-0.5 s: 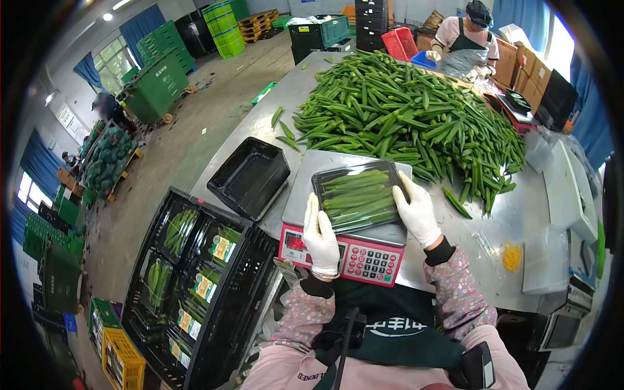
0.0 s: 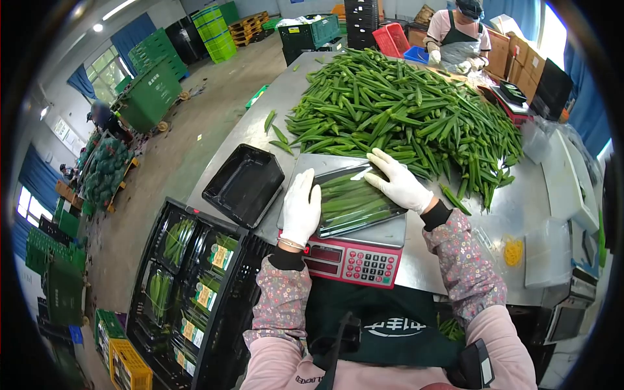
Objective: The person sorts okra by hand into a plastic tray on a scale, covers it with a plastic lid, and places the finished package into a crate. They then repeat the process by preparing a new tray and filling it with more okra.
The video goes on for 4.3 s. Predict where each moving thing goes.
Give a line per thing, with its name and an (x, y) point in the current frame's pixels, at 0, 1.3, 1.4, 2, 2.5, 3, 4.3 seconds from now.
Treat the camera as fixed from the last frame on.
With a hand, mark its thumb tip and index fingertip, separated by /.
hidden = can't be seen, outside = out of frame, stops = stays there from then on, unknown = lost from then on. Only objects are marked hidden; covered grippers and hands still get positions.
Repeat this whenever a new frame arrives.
black tray of okra with clear lid: (353, 199) (371, 219) (369, 227) (371, 234) (398, 248) (420, 257) (214, 247)
yellow rubber band: hidden hidden hidden hidden (512, 244) hidden (207, 237)
left hand: (316, 188)/(311, 172) (350, 207)/(349, 213) (348, 217)/(348, 220) (346, 231)/(361, 228) (378, 248)/(386, 242) (402, 265)/(412, 253) (194, 256)/(205, 243)
right hand: (368, 179)/(371, 156) (399, 234)/(392, 227) (400, 238)/(393, 228) (506, 232)/(508, 233) (522, 224)/(517, 224) (434, 244)/(424, 241) (481, 240)/(472, 233)

